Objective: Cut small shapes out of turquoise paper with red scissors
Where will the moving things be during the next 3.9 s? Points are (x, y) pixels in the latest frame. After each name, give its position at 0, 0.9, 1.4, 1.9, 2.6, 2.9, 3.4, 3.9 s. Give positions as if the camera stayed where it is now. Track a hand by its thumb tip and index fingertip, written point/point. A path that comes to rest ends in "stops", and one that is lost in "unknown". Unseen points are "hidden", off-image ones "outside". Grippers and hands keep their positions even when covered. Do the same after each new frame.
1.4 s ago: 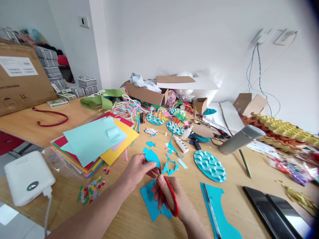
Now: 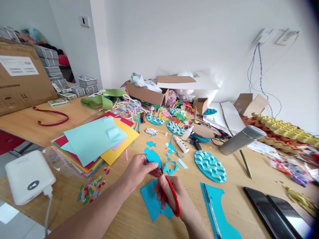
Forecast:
red-handled scissors: (167, 183) (167, 183) (167, 183) (167, 183) (167, 182) (167, 183) (164, 187) (162, 187)
left hand: (161, 163)/(159, 167) (160, 164)/(160, 168) (160, 164)/(160, 168) (160, 164)/(160, 167) (160, 164)/(160, 168) (157, 158)/(155, 161) (155, 157)/(152, 161) (154, 158)/(150, 160)
right hand: (158, 175)/(156, 195) (158, 174)/(156, 195) (158, 174)/(157, 196) (158, 174)/(159, 197) (158, 174)/(158, 196) (158, 174)/(157, 196) (154, 179)/(155, 200) (151, 183)/(156, 206)

